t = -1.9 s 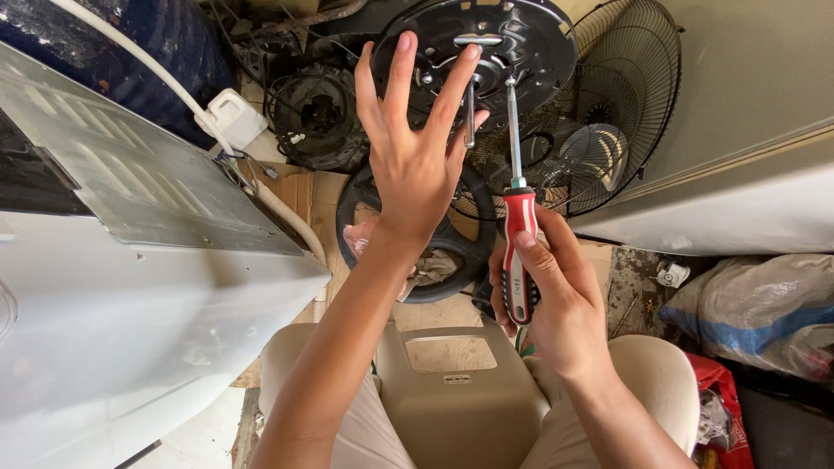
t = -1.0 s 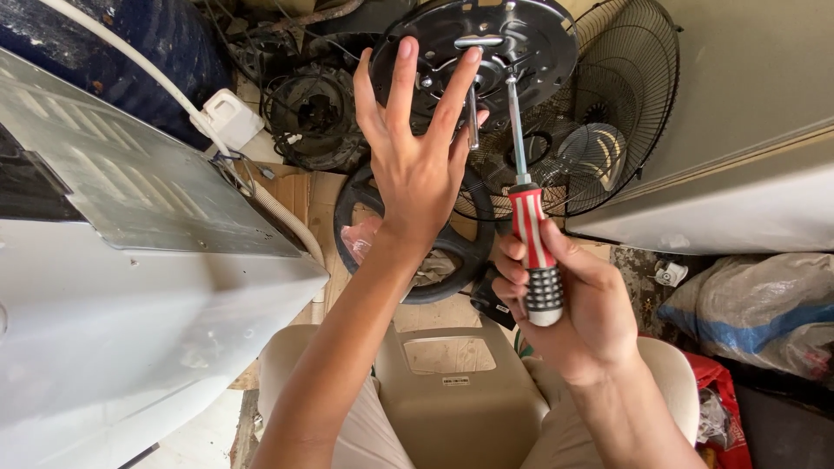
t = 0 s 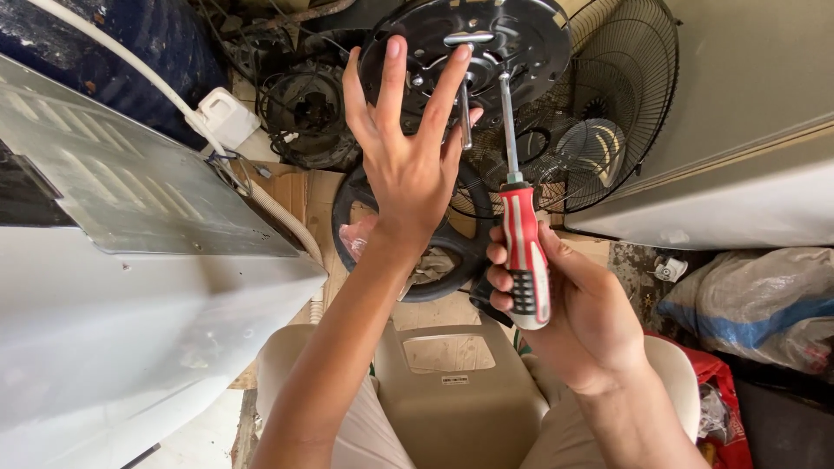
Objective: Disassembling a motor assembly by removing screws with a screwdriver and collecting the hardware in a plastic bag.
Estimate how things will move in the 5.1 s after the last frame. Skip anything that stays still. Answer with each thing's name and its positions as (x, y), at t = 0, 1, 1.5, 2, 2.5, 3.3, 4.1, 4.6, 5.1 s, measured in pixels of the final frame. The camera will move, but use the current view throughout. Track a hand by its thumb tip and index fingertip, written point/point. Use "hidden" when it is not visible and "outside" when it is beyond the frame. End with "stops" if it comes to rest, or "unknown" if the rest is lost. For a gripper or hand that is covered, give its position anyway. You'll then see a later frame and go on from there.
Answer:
red and white handled screwdriver: (517, 206) (524, 202) (522, 201) (517, 205) (519, 201) (511, 202) (514, 231) (644, 198) (554, 202)
fan motor assembly with round black plate: (465, 56) (462, 53) (460, 55) (456, 59) (455, 54) (467, 52) (457, 64) (445, 141) (453, 126)
left hand: (475, 113)/(463, 52) (475, 108)/(428, 62) (474, 109)/(425, 64) (471, 115)/(423, 69) (450, 118)/(422, 70) (453, 120)/(429, 69) (423, 117)/(413, 77) (413, 186)/(350, 164) (432, 235)/(421, 222)
right hand: (540, 233)/(498, 225) (545, 229)/(511, 225) (546, 223)/(506, 222) (526, 233)/(512, 235) (528, 237)/(512, 231) (528, 231)/(501, 224) (541, 253)/(491, 255) (626, 232)/(604, 221) (537, 215)/(535, 211)

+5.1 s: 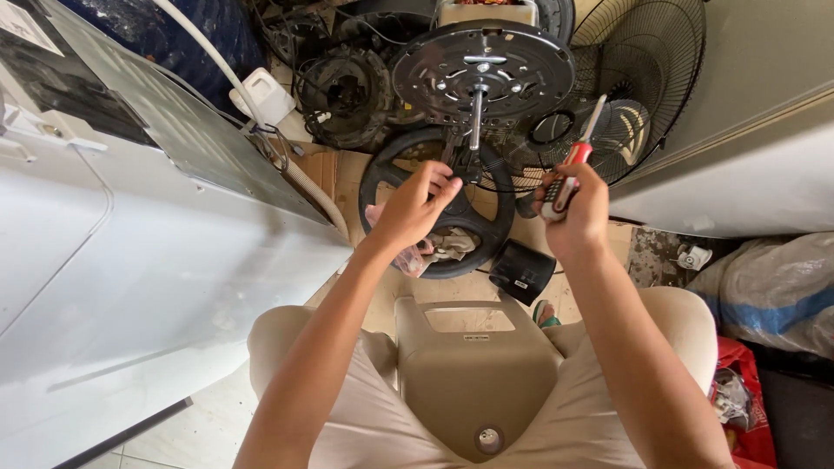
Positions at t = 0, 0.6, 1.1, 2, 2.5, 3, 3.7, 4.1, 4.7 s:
red and white handled screwdriver: (577, 156) (500, 195) (508, 191) (512, 199) (512, 198) (531, 188) (449, 248) (415, 197) (334, 150)
left hand: (461, 184)/(450, 176) (483, 178)/(472, 183) (483, 121)/(407, 61) (470, 99)/(411, 54) (470, 98)/(413, 51) (480, 95)/(429, 58) (445, 132)/(404, 90) (412, 176)/(428, 188) (348, 160)/(336, 178)
right hand: (561, 168)/(558, 168) (501, 205)/(488, 208) (505, 216)/(493, 210) (512, 220)/(498, 198) (514, 219)/(500, 197) (556, 197)/(507, 190) (446, 275)/(441, 264) (410, 218)/(404, 211) (418, 269)/(420, 261)

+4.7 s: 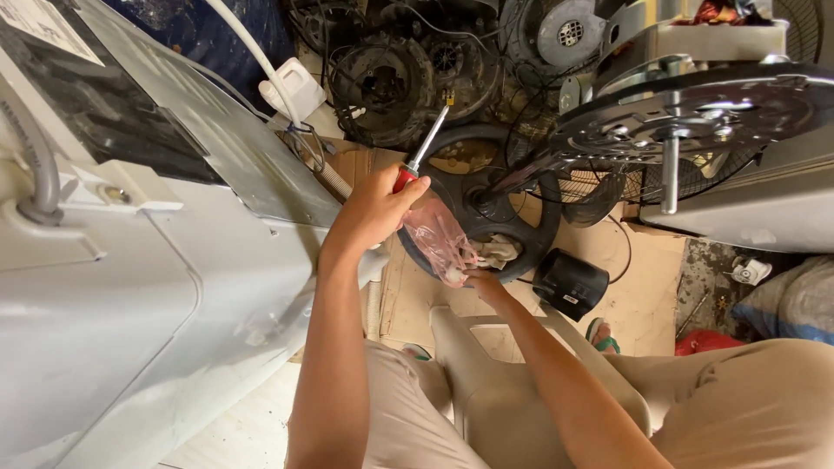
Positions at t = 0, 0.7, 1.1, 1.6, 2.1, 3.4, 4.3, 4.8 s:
red and white handled screwdriver: (408, 172) (431, 188) (431, 183) (461, 216) (499, 237) (523, 335) (501, 292) (523, 284)
pink plastic bag: (437, 237) (445, 250) (441, 245) (524, 295) (565, 377) (555, 320) (593, 348) (638, 329)
small black plastic knob: hidden hidden hidden hidden hidden hidden (536, 277) (550, 292)
left hand: (425, 184)/(407, 203) (447, 196)/(428, 214) (445, 193)/(425, 207) (492, 232)/(470, 237) (527, 259)/(512, 250) (563, 366)/(553, 361) (528, 319)/(520, 316) (548, 309)/(535, 297)
right hand: (462, 283)/(462, 272) (444, 252)/(448, 239) (448, 247)/(453, 233) (520, 265)/(509, 265) (525, 327)/(516, 336) (518, 293)/(530, 284) (545, 244)/(541, 257) (547, 259)/(538, 262)

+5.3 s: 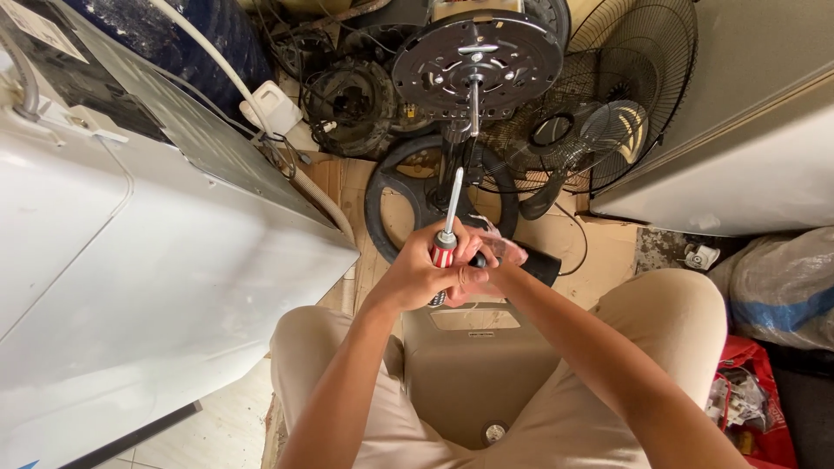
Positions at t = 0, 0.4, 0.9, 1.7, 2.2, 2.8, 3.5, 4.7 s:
red and white handled screwdriver: (444, 242) (440, 231) (468, 247) (371, 218) (389, 211) (392, 206) (414, 212) (416, 214)
pink plastic bag: (487, 264) (394, 258) (401, 268) (460, 241) (444, 242) (467, 254) (475, 202) (473, 233)
small black plastic knob: (478, 261) (475, 250) (501, 263) (405, 227) (422, 221) (438, 214) (449, 218) (457, 219)
left hand: (490, 275)/(460, 262) (492, 262)/(463, 249) (518, 277)/(486, 264) (431, 238)/(399, 231) (441, 231)/(416, 219) (432, 204)/(424, 197) (447, 218)/(439, 202) (450, 220)/(438, 208)
right hand: (461, 266)/(456, 232) (447, 257)/(441, 236) (424, 239)/(417, 233) (440, 228)/(441, 221) (453, 234)/(439, 219) (464, 213)/(458, 200) (462, 221)/(452, 213) (470, 225)/(455, 201)

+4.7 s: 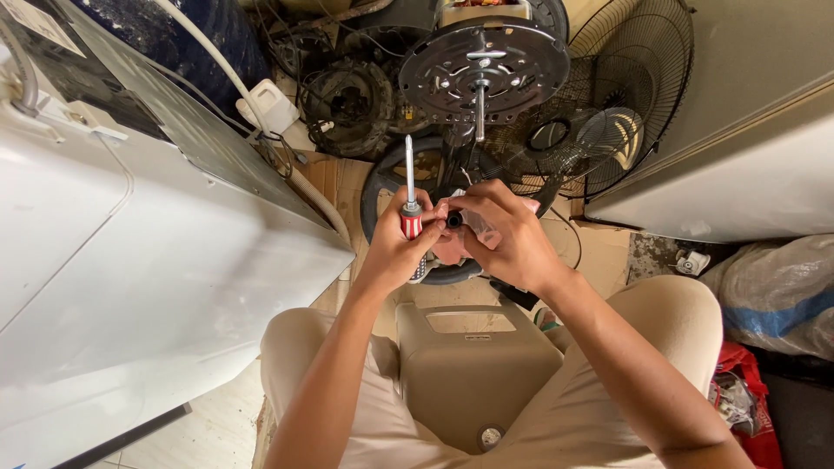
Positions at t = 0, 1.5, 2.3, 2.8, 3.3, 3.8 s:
red and white handled screwdriver: (412, 215) (409, 205) (421, 219) (423, 219) (389, 210) (347, 187)
pink plastic bag: (469, 234) (455, 237) (469, 250) (476, 249) (450, 228) (433, 208)
small black plastic knob: (453, 220) (458, 217) (462, 210) (454, 208) (410, 192) (355, 171)
left hand: (446, 221)/(434, 209) (452, 219)/(429, 212) (459, 228)/(452, 217) (456, 224)/(456, 215) (412, 205)/(409, 200) (371, 174)/(371, 177)
right hand: (466, 226)/(452, 202) (458, 228)/(457, 206) (469, 219)/(466, 197) (474, 211)/(470, 189) (489, 198)/(483, 203) (497, 183)/(493, 204)

